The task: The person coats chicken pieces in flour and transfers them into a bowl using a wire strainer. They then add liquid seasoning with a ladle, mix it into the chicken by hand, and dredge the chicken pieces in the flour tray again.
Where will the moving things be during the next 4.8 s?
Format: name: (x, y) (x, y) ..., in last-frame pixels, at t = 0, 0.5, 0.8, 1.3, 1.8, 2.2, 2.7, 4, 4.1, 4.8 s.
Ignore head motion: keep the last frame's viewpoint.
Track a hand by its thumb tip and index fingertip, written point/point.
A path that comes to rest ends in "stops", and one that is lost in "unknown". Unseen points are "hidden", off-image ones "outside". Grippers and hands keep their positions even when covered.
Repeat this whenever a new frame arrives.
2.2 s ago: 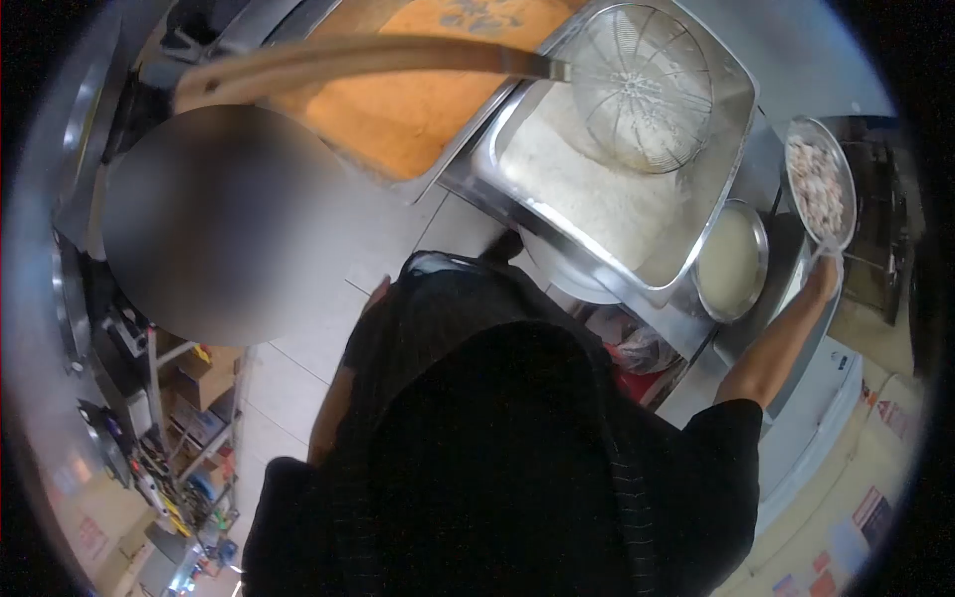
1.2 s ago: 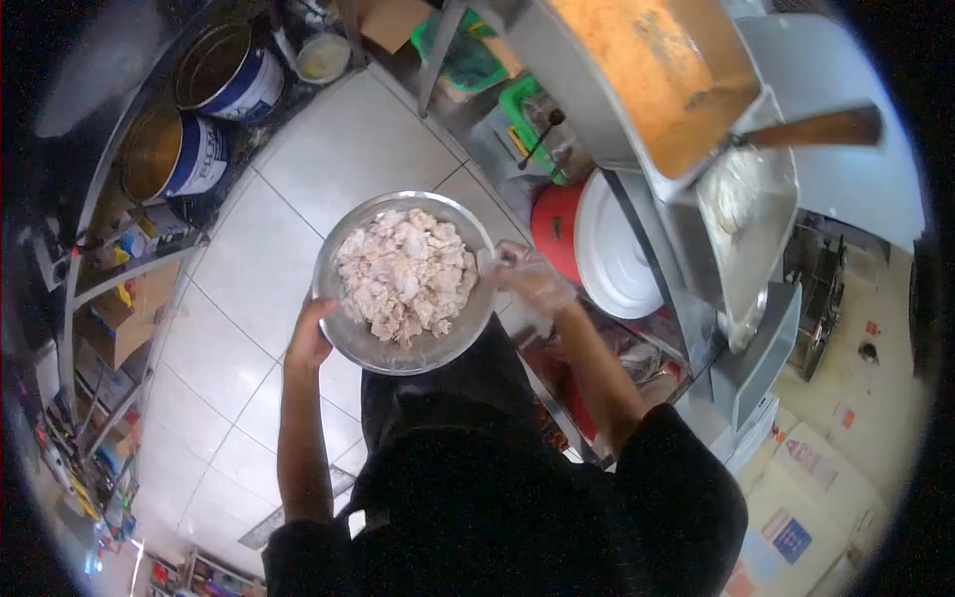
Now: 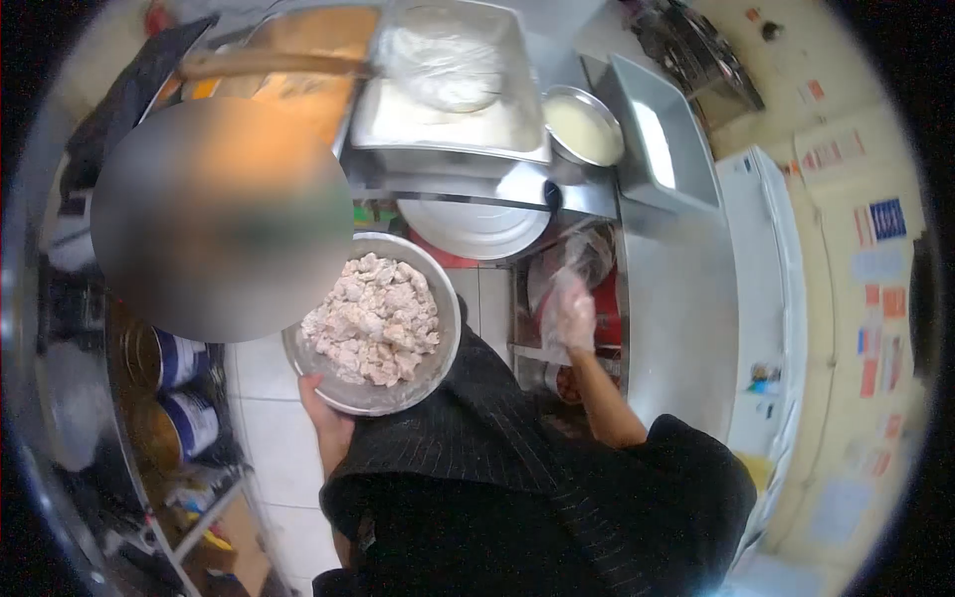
small black ladle: (555, 213) (462, 172) (412, 206) (405, 264) (402, 215) (384, 301) (416, 226) (411, 226) (408, 220) (396, 259)
right hand: (562, 287)/(565, 270) (499, 218)/(498, 205) (477, 251)/(468, 268) (476, 325)/(477, 311) (458, 253)/(448, 259) (465, 329)/(466, 329) (459, 271)/(465, 266) (453, 258)/(458, 253) (453, 250)/(451, 256) (457, 314)/(463, 301)

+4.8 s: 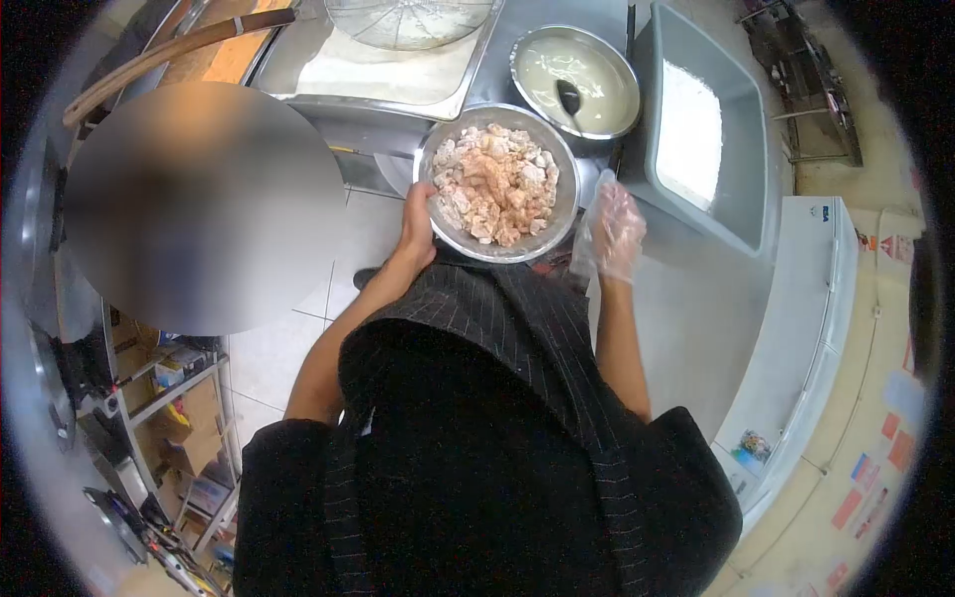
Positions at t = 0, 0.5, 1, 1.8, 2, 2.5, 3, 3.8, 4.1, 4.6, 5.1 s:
steel mixing bowl: (495, 184) (499, 182) (497, 183) (499, 184) (498, 183) (499, 182) (497, 184) (455, 215) (448, 216) (445, 226) (413, 488)
small black ladle: (577, 119) (574, 99) (560, 128) (568, 162) (585, 156) (570, 110) (510, 164) (551, 166) (558, 116) hidden hidden
raw chicken pieces: (494, 184) (496, 184) (494, 184) (494, 184) (495, 184) (496, 183) (495, 187) (455, 214) (448, 213) (445, 226) (421, 487)
left hand: (431, 186)/(448, 185) (433, 185)/(449, 183) (430, 186)/(447, 184) (428, 185)/(444, 184) (428, 185)/(446, 183) (430, 186)/(448, 184) (428, 187)/(444, 184) (390, 241)/(404, 226) (391, 268)/(403, 252) (402, 275)/(412, 264) (446, 479)/(425, 463)
right hand: (602, 190)/(602, 187) (610, 158)/(596, 164) (596, 197)/(602, 190) (622, 217)/(611, 224) (623, 228)/(628, 223) (609, 161)/(597, 165) (578, 219)/(576, 213) (596, 237)/(594, 217) (575, 146)/(578, 134) (564, 152)/(553, 149) (371, 440)/(366, 436)

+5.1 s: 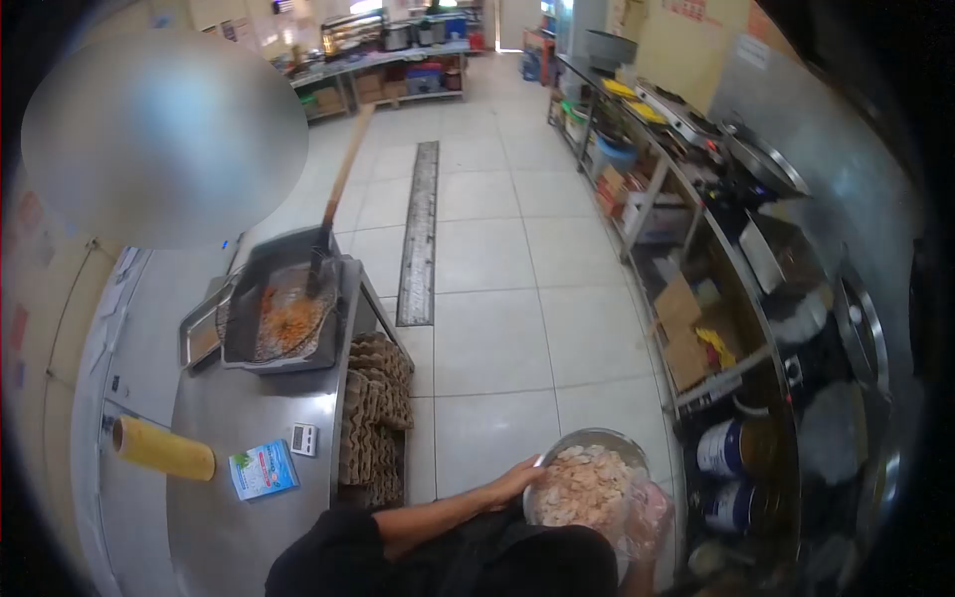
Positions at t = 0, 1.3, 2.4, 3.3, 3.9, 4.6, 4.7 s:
steel mixing bowl: (589, 482) outside stops
raw chicken pieces: (583, 487) outside stops
left hand: (546, 481)/(557, 469) (332, 586)/(325, 572) (574, 315)/(573, 323) (530, 264)/(521, 269) (557, 192)/(546, 197) (624, 367)/(615, 376) (635, 402)/(626, 405)
right hand: (635, 502)/(636, 497) (582, 408)/(575, 406) (656, 298)/(654, 305) (652, 282)/(654, 292) (618, 205)/(619, 215) (531, 257)/(524, 259) (521, 291)/(510, 290)

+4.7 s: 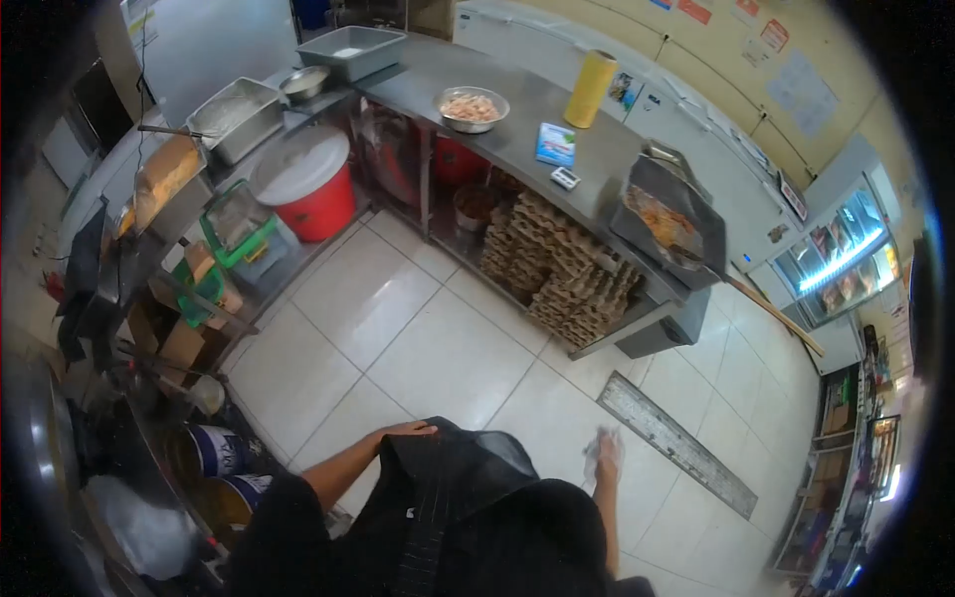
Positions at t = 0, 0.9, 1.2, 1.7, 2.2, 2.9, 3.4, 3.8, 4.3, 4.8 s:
left hand: (442, 430)/(440, 434) (353, 258)/(357, 272) (366, 204)/(374, 217) (379, 116)/(380, 126) (391, 114)/(391, 126) (371, 140)/(372, 152) (371, 150)/(374, 161) stops
right hand: (601, 433)/(606, 432) (454, 97)/(449, 93) (454, 102)/(450, 102) (456, 92)/(457, 87) (457, 102)/(461, 97) (463, 102)/(466, 94) (452, 90)/(455, 82) (454, 102)/(456, 98) (452, 97)/(456, 89) (464, 98)/(466, 97)

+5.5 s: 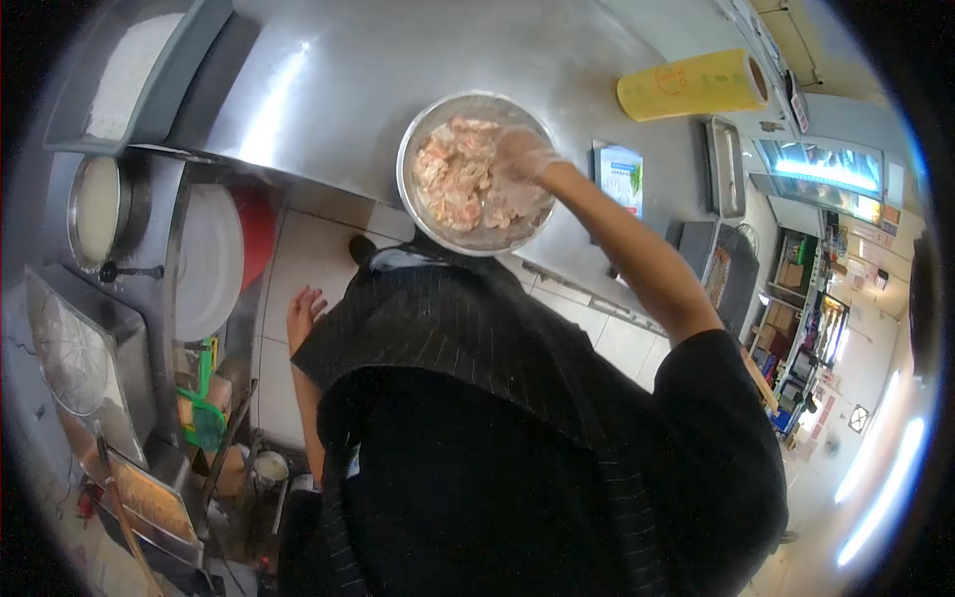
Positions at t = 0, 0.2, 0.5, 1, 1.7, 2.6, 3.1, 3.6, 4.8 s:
steel mixing bowl: (477, 173) (477, 173) (477, 173) (477, 173) (477, 173) (486, 183) (134, 484) (119, 499) (116, 471)
raw chicken pieces: (467, 176) (468, 161) (461, 172) (464, 166) (464, 156) (519, 244) (147, 544) (120, 516) (117, 486)
left hand: (307, 293)/(308, 288) (306, 285)/(304, 280) (305, 296)/(308, 290) (318, 252)/(323, 244) (435, 267)/(425, 269) (355, 285)/(355, 278) (171, 544)/(179, 540) (151, 560)/(157, 555) (129, 525)/(137, 521)
right hand: (480, 172)/(471, 142) (443, 192)/(431, 143) (462, 179)/(452, 147) (476, 210)/(475, 168) (437, 181)/(431, 154) (541, 166)/(496, 118) (55, 482)/(40, 446) (106, 400)/(109, 405) (140, 489)/(115, 475)

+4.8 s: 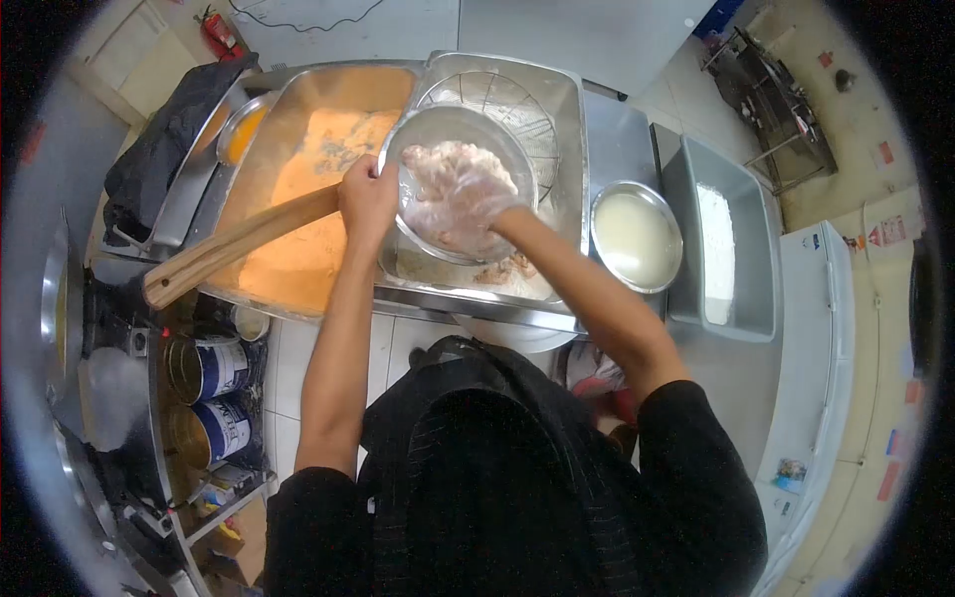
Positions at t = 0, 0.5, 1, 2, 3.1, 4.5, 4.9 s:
steel mixing bowl: (457, 184) (467, 203) (447, 176) (471, 179) (427, 159) (714, 419) (759, 381)
raw chicken pieces: (455, 187) (470, 223) (513, 254) (506, 271) (510, 261) stops
left hand: (387, 163)/(382, 174) (428, 151)/(417, 156) (402, 127)/(390, 138) (420, 130)/(409, 142) (361, 124)/(361, 135) (699, 380)/(693, 380) (696, 337)/(695, 322)
right hand: (432, 211)/(437, 167) (490, 263)/(471, 243) (518, 203)/(510, 193) (459, 228)/(459, 204) (561, 198)/(547, 192) (619, 258)/(603, 232) (607, 212)/(577, 191)

